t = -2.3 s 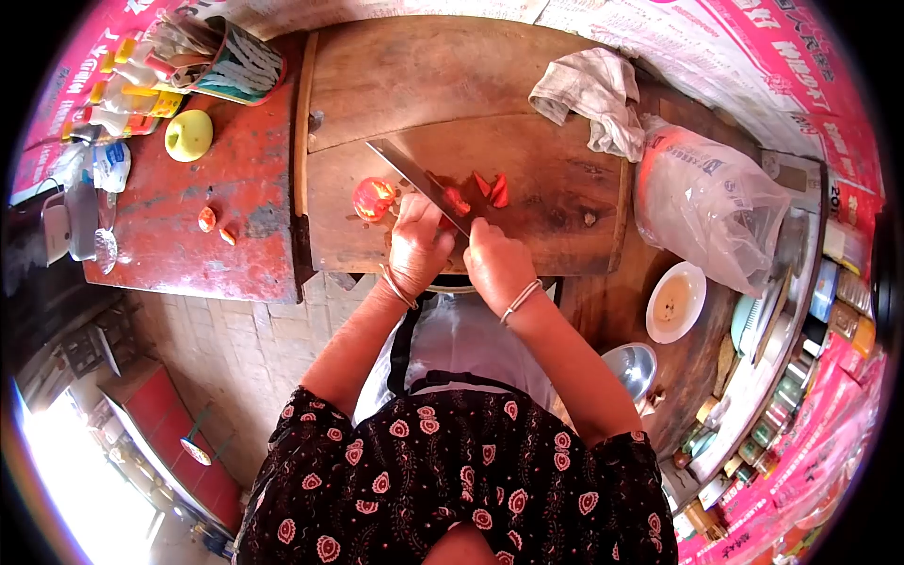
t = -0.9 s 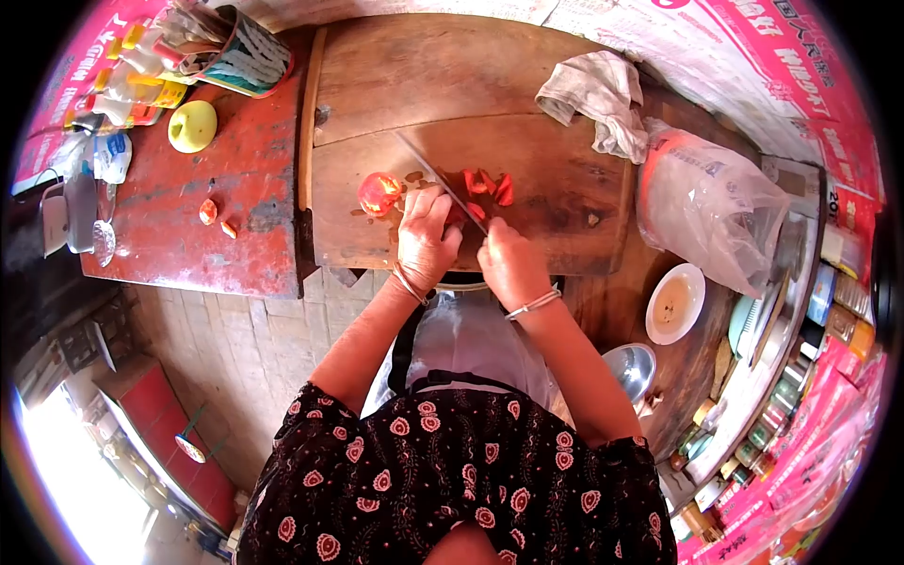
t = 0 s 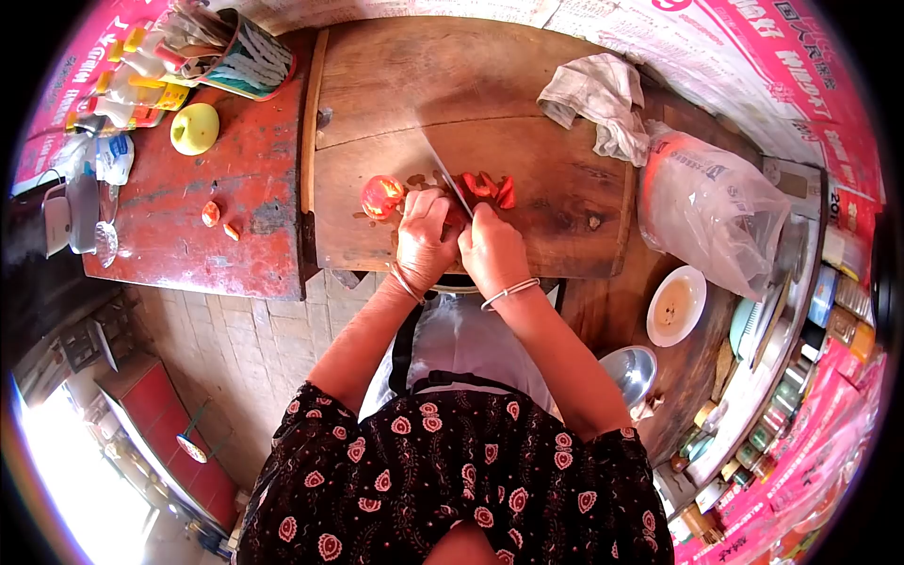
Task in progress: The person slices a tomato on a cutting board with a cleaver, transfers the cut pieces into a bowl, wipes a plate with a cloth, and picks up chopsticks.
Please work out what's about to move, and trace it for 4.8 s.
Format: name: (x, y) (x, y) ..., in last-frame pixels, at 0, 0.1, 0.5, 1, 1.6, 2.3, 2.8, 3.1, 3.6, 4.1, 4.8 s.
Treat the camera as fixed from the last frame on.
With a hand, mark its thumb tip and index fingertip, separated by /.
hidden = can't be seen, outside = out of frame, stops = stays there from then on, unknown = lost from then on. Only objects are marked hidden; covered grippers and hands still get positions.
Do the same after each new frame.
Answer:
steel cleaver with dark handle: (449, 178) (445, 172) (460, 204) (431, 180) (454, 206) (445, 171) (430, 185) (445, 188) (437, 205) (456, 195) (436, 183)
red tomato half: (381, 196) (381, 196) (381, 196) (381, 196) (381, 196) (381, 196) (381, 196) (381, 196) (381, 196) (433, 219) (436, 223)
left hand: (456, 224)/(453, 208) (459, 226)/(453, 209) (460, 234)/(453, 210) (457, 230)/(459, 210) (450, 220)/(446, 199) (447, 222)/(447, 202) (445, 223)/(445, 213) (446, 222)/(446, 213) (389, 220)/(375, 182) (428, 238)/(425, 202) (435, 238)/(435, 209)
right hand: (468, 232)/(478, 228) (472, 229)/(483, 226) (485, 263)/(496, 260) (470, 241)/(480, 237) (484, 245)/(491, 241) (477, 229)/(486, 226) (467, 241)/(476, 237) (474, 243)/(484, 241) (470, 263)/(480, 261) (484, 259)/(494, 258) (468, 242)/(477, 236)

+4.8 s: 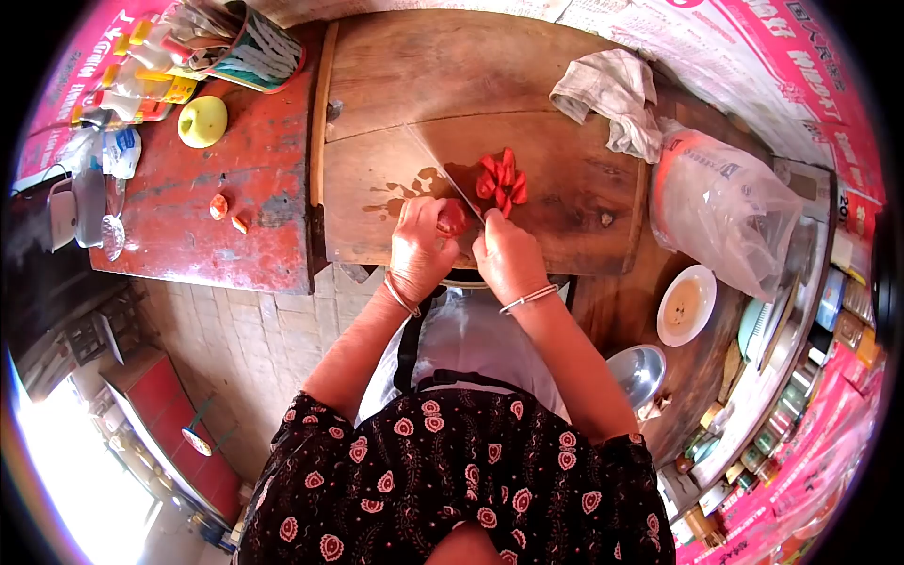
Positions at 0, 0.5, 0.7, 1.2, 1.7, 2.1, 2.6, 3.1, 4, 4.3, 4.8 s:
steel cleaver with dark handle: (448, 177) (436, 199) (431, 189) (438, 169) (443, 199) (424, 174) (436, 199) (426, 183) (410, 175) (445, 180) (421, 190)
red tomato half: (448, 218) (445, 222) (445, 221) (447, 226) (445, 219) (443, 220) (435, 213) stops
left hand: (446, 232)/(447, 203) (439, 236)/(442, 206) (441, 237)/(443, 207) (447, 239)/(440, 212) (450, 235)/(437, 207) (452, 231)/(440, 207) (436, 232)/(430, 202) stops
right hand: (480, 237)/(489, 231) (488, 257)/(496, 252) (477, 247)/(485, 241) (479, 231)/(487, 227) (480, 261)/(489, 258) (468, 242)/(477, 236) (478, 248)/(485, 245) (463, 233)/(471, 228) (455, 238)/(465, 233) (480, 240)/(488, 240) (466, 247)/(474, 242)

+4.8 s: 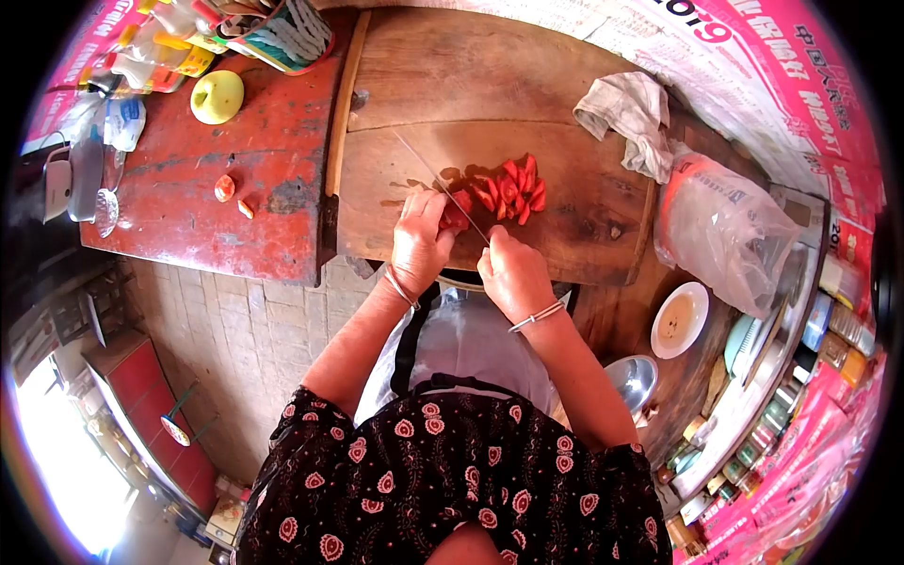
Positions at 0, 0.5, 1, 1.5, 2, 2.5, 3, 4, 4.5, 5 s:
steel cleaver with dark handle: (445, 189) (451, 176) (459, 175) (458, 181) (465, 193) (468, 182) (473, 172) (474, 176) (460, 181) (461, 172)
left hand: (449, 225)/(451, 199) (449, 225)/(450, 202) (463, 229)/(452, 206) (467, 230)/(458, 202) (454, 227)/(459, 202) (459, 225)/(460, 200) stops
right hand: (485, 250)/(494, 245) (484, 238)/(494, 235) (491, 243)/(502, 244) (483, 246)/(493, 246) (496, 254)/(505, 252) (489, 249)/(499, 251) (501, 237)/(510, 234) (503, 242)/(512, 239) (498, 245)/(507, 239) (490, 233)/(501, 232)

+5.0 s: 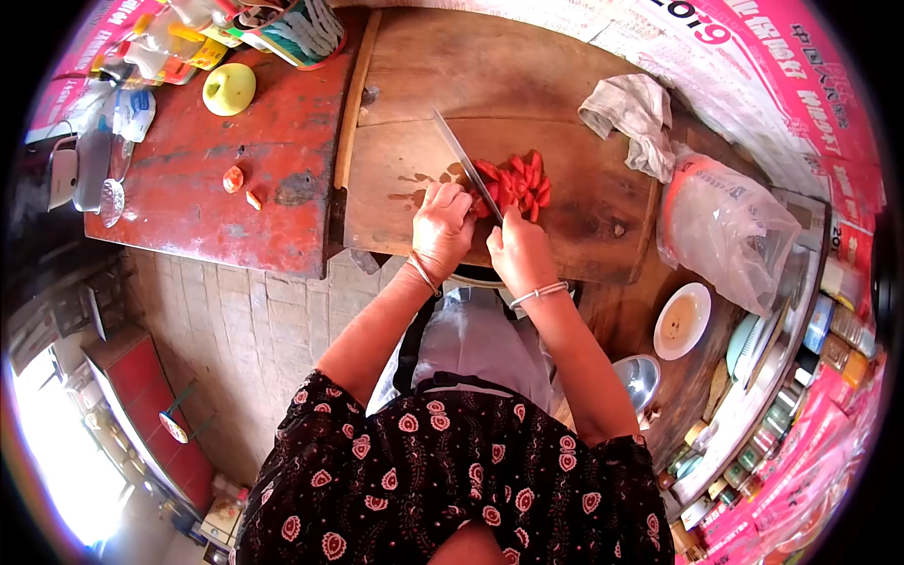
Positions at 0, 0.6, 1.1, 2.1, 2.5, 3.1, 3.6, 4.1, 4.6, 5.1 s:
steel cleaver with dark handle: (469, 167) (476, 164) (469, 185) (477, 174) (576, 185) (574, 177) stops
white enamel bowl: (682, 321) (682, 321) (682, 321) (682, 321) (682, 321) (686, 323) (689, 331) (643, 314) (584, 303) (482, 216)
left hand: (468, 214)/(471, 202) (474, 223)/(467, 209) (468, 222)/(465, 211) (473, 204)/(475, 191) (471, 218)/(473, 201) (489, 221)/(494, 207) (586, 293)/(593, 277) (574, 343)/(592, 300) (497, 354)/(521, 322) (411, 276)/(428, 215)
right hand: (496, 228)/(507, 226) (503, 232)/(513, 230) (492, 252)/(501, 253) (513, 256)/(525, 251) (578, 255)/(597, 241) (655, 322)/(662, 323) (670, 345)/(673, 344) (586, 381)/(653, 341) (492, 356)/(534, 288) (590, 361)/(601, 339)

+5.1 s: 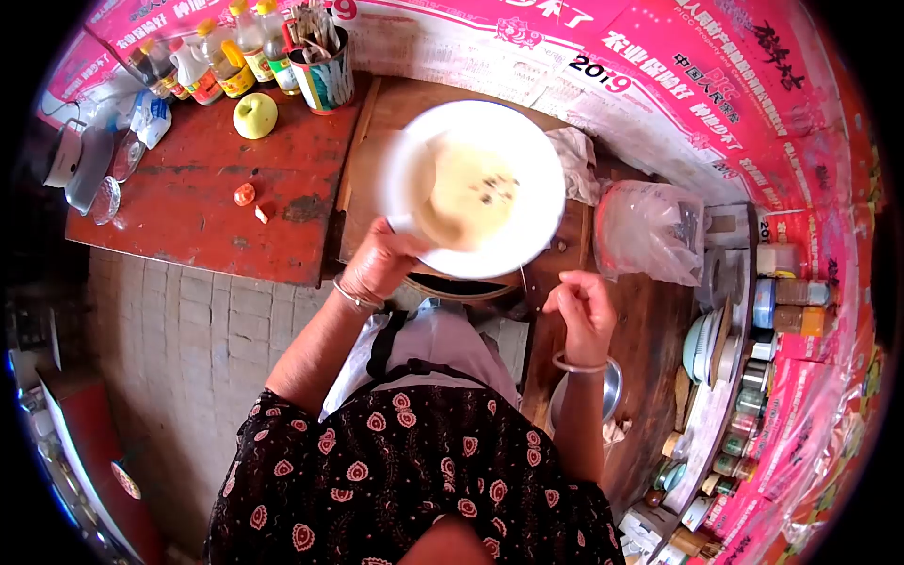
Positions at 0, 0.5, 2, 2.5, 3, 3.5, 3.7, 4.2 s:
steel cleaver with dark handle: (534, 280) (524, 212) (457, 218) (525, 208) (472, 196) (530, 218) (561, 227) (591, 241)
pile of cut tomato pieces: (472, 212) (472, 212) (426, 170) (396, 142) stops
white enamel bowl: (473, 189) (387, 170) (391, 136) stops
off-white dishcloth: (575, 161) (575, 161) (575, 161) (575, 161) (575, 161) (575, 161) (575, 161) (547, 185)
left hand: (419, 242)/(430, 203) (372, 199)/(375, 186) (458, 174)/(434, 145) (488, 183)/(489, 159) (453, 173)/(449, 149) (416, 193)/(416, 164) (483, 171)/(493, 139) (553, 221)/(551, 197)
right hand: (557, 291)/(561, 276) (512, 283)/(532, 251) (457, 252)/(463, 260) (525, 258)/(525, 266) (480, 257)/(483, 265) (536, 275)/(533, 281) (555, 285)/(552, 288) (582, 297)/(578, 299)

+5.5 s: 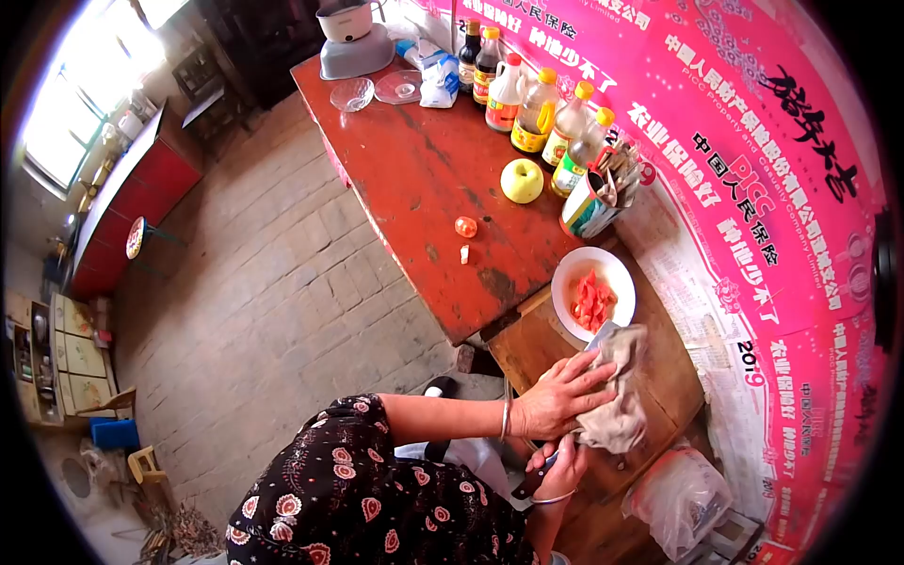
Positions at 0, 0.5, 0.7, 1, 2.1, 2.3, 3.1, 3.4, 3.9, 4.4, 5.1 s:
steel cleaver with dark handle: (600, 353) (602, 370) (588, 375) (574, 374) (640, 414) (627, 412) hidden hidden hidden hidden hidden
off-white dishcloth: (616, 395) (568, 405) (563, 368) (541, 345) (604, 390) stops
white paper tissue: hidden hidden hidden hidden hidden hidden (420, 48) (420, 48) (420, 48) (408, 27) (405, 58)
left hand: (577, 417)/(614, 388) (514, 423)/(542, 408) (537, 362)/(559, 364) (542, 373)/(566, 391) (454, 364)/(453, 352) (391, 327)/(394, 317) (311, 185)/(312, 181) (314, 139)/(314, 129) (324, 102)/(325, 92) (324, 100)/(327, 89) (341, 81)/(348, 81)
right hand: (571, 435)/(561, 439) (556, 442)/(563, 431) (562, 445)/(549, 442) (557, 437)/(546, 438) (602, 438)/(624, 433) (547, 391)/(565, 383) (403, 182)/(409, 172) (374, 110)/(377, 102) (377, 55)/(377, 45) (399, 30)/(407, 20) (380, 63)/(386, 59)

